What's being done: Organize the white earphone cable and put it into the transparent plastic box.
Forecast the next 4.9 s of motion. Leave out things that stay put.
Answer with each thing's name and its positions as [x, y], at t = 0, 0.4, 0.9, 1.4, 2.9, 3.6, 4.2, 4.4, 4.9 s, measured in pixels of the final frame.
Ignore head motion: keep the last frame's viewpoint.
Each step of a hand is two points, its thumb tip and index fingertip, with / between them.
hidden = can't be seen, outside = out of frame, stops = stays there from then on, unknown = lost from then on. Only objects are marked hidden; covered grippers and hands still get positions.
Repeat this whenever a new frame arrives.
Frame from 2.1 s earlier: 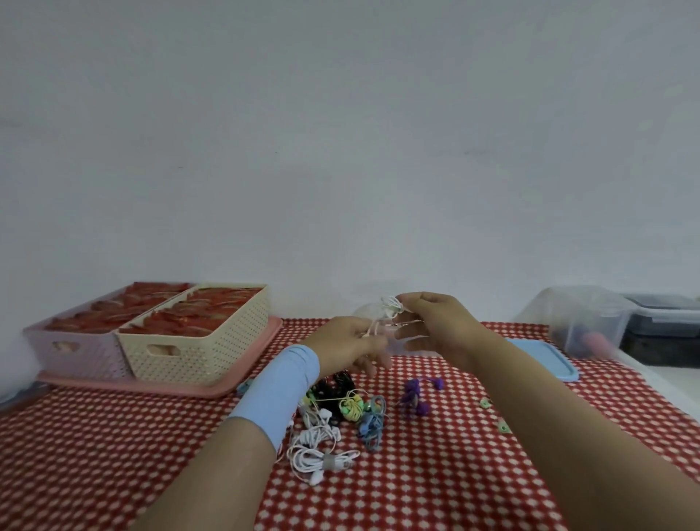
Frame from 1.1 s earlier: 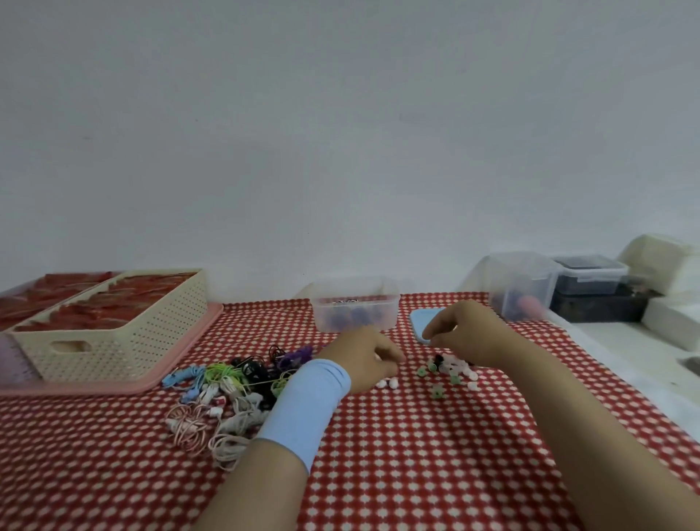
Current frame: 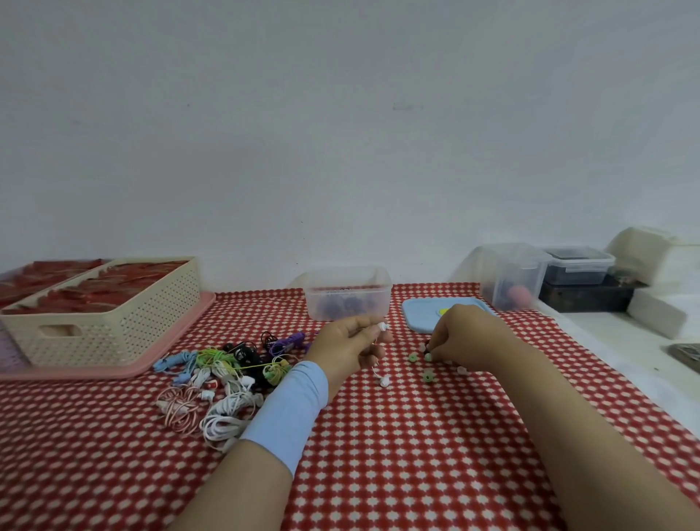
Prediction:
white earphones: [375, 361] [375, 364] [375, 366] [376, 364] [386, 361] [386, 361] [394, 364] stops
left hand: [376, 329]/[388, 321] [378, 331]/[387, 326] [380, 333]/[388, 328] [381, 330]/[390, 323] [383, 337]/[394, 336] [381, 329]/[387, 329] [390, 333]/[400, 332] stops
right hand: [428, 352]/[426, 350] [430, 343]/[425, 344] [439, 352]/[420, 355] [409, 325]/[405, 319] [392, 336]/[384, 334] [389, 329]/[385, 323] [398, 332]/[388, 339] [396, 333]/[385, 337] [398, 331]/[385, 333]

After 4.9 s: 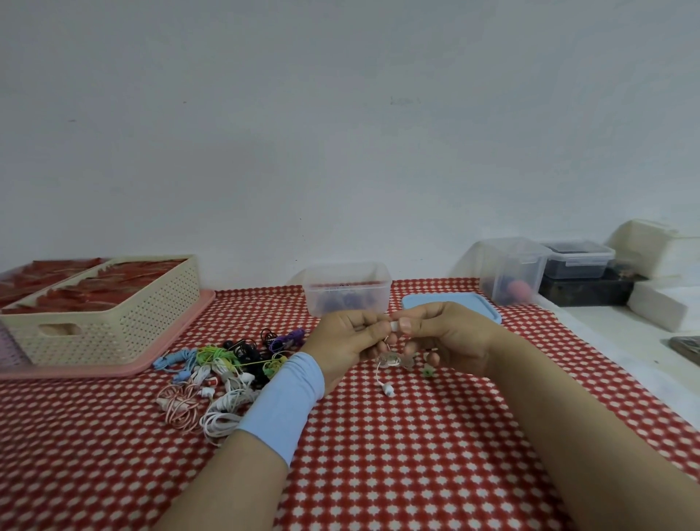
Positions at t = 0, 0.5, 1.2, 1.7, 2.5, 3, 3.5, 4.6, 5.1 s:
white earphones: [392, 359] [376, 359] [372, 360] [373, 354] [381, 344] [379, 350] [379, 351] [378, 355] [375, 360]
white silicone ear tip: [395, 325] [376, 317] hidden hidden hidden hidden hidden hidden hidden
left hand: [388, 325]/[399, 325] [374, 318]/[372, 315] [349, 350]/[356, 347] [361, 336]/[377, 336] [373, 310]/[380, 315] [371, 312]/[378, 308] [375, 318]/[384, 318] [372, 322]/[381, 327] [373, 325]/[381, 329]
right hand: [397, 326]/[385, 329] [430, 322]/[420, 320] [396, 329]/[390, 330] [390, 315]/[382, 311] [387, 318]/[376, 317] [389, 313]/[379, 309] [388, 323]/[373, 325] [379, 325]/[370, 323] [379, 327]/[379, 322]

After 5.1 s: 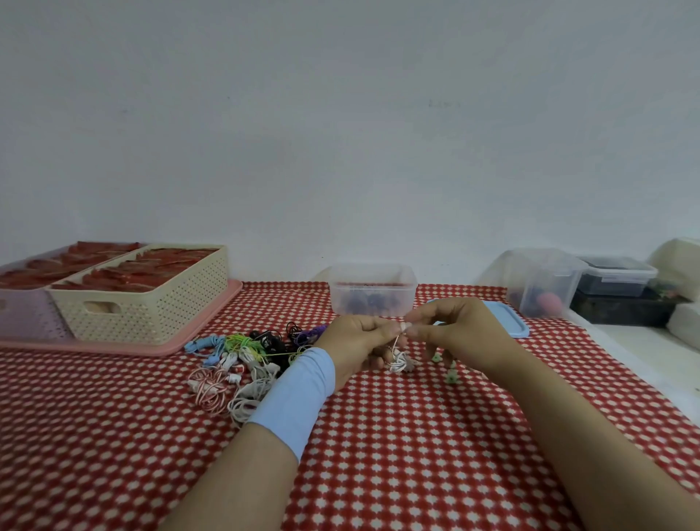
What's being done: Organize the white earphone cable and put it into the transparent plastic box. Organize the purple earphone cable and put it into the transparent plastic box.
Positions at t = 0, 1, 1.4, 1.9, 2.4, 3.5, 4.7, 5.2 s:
white earphones: [400, 361] [397, 368] [386, 345] [383, 292] [373, 258] [371, 299] stops
purple earphones: [312, 334] [312, 334] [312, 334] [312, 334] [312, 334] [317, 306] [417, 358] [414, 340]
white silicone ear tip: [405, 326] [404, 334] [389, 305] hidden hidden hidden hidden hidden
left hand: [400, 326]/[407, 331] [399, 333]/[408, 336] [389, 307]/[385, 297] [356, 273]/[356, 262] [351, 246]/[354, 241] [313, 300]/[312, 305] [426, 359]/[426, 354] [411, 333]/[413, 325]
right hand: [406, 329]/[406, 324] [405, 329]/[399, 335] [384, 356]/[379, 336] [382, 289]/[388, 306] [365, 243]/[372, 234] [315, 310]/[320, 316] [454, 345]/[443, 344] [449, 332]/[440, 331]

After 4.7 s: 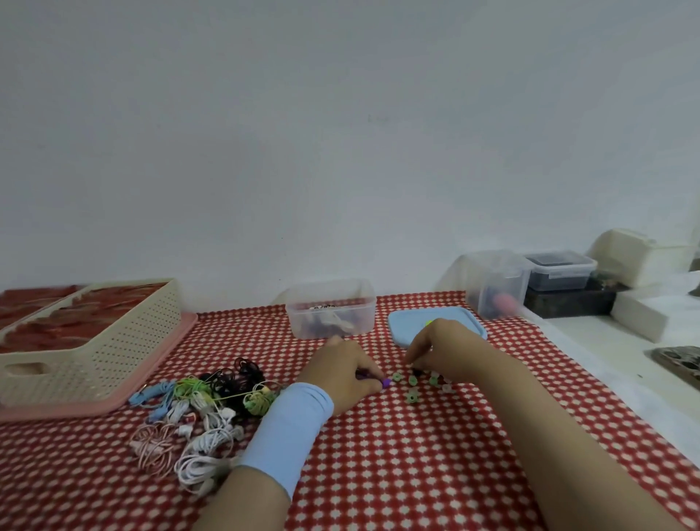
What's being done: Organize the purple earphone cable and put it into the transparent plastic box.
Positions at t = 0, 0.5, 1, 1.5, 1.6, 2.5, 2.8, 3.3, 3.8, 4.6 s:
purple earphones: [377, 380] [373, 363] [359, 379] [360, 380] [360, 379] [364, 379] [364, 379] [363, 383] [361, 386] [368, 387]
white silicone ear tip: hidden hidden hidden hidden hidden [372, 335] [371, 340] [370, 347] stops
left hand: [386, 380]/[387, 374] [369, 357]/[371, 347] [361, 351]/[374, 341] [360, 351]/[374, 340] [358, 348]/[373, 342] [361, 338]/[373, 337] [360, 339]/[373, 341] [362, 346]/[376, 347] stops
right hand: [415, 361]/[404, 360] [408, 349]/[400, 349] [416, 370]/[407, 367] [413, 344]/[402, 339] [421, 345]/[410, 344] [372, 335]/[366, 340] [374, 340]/[365, 346] [372, 353]/[362, 350] [372, 355]/[365, 356] [373, 348]/[367, 347]

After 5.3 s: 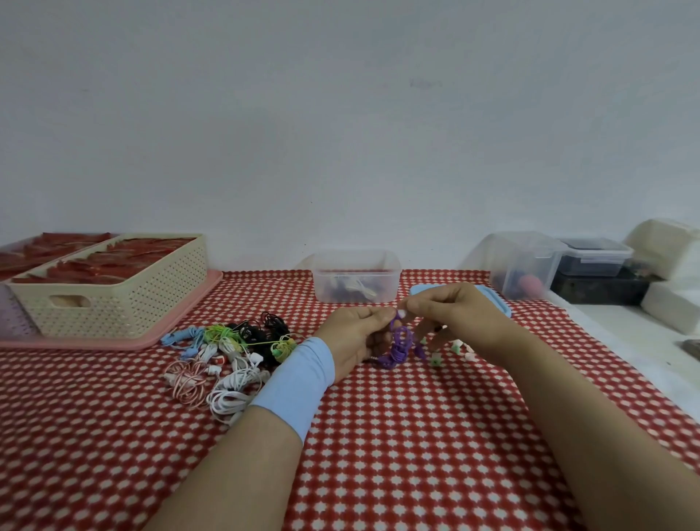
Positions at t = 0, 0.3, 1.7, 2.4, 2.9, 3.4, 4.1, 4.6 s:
purple earphones: [397, 349] [401, 353] [397, 342] [388, 338] [370, 342] [378, 351] [364, 357] [384, 343]
white silicone ear tip: [401, 313] [405, 319] [394, 307] [387, 315] hidden hidden hidden hidden
white silicone ear tip: hidden hidden hidden [416, 306] hidden hidden hidden [401, 296]
left hand: [393, 311]/[403, 318] [396, 315]/[409, 323] [400, 317]/[398, 296] [380, 312]/[392, 304] [350, 305]/[355, 300] [388, 321]/[393, 326] [375, 335]/[381, 332] [390, 297]/[400, 295]
right hand: [407, 306]/[399, 311] [406, 316]/[400, 318] [439, 331]/[443, 332] [415, 308]/[413, 306] [404, 317]/[397, 314] [403, 317]/[398, 315] [403, 308]/[401, 313] [405, 293]/[391, 293]

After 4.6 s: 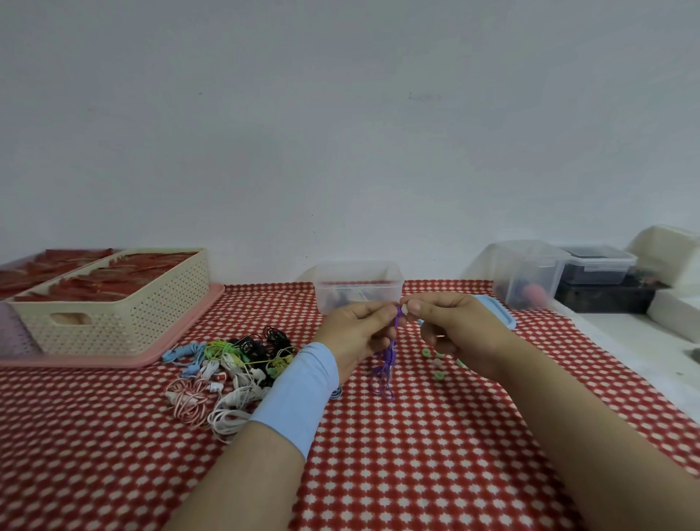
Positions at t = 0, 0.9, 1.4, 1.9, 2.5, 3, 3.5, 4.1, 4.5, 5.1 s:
purple earphones: [388, 357] [392, 359] [397, 357] [398, 359] stops
white silicone ear tip: [405, 309] [404, 317] [406, 314] [403, 315] [403, 320] [402, 319] [405, 320] [406, 316] [408, 320] [403, 323]
left hand: [393, 310]/[403, 307] [395, 318]/[407, 322] [394, 310]/[407, 316] [393, 313]/[405, 318] [395, 320]/[408, 327] [396, 318]/[405, 323] [400, 327]/[402, 320] [399, 322]/[400, 314] [398, 319]/[408, 323] [396, 319]/[409, 324]
right hand: [408, 305]/[394, 306] [405, 316]/[394, 321] [410, 311]/[396, 314] [406, 311]/[394, 316] [405, 317]/[400, 317] [405, 322]/[401, 312] [406, 323]/[401, 317] [408, 319]/[402, 312] [410, 320]/[400, 328] [406, 321]/[399, 325]

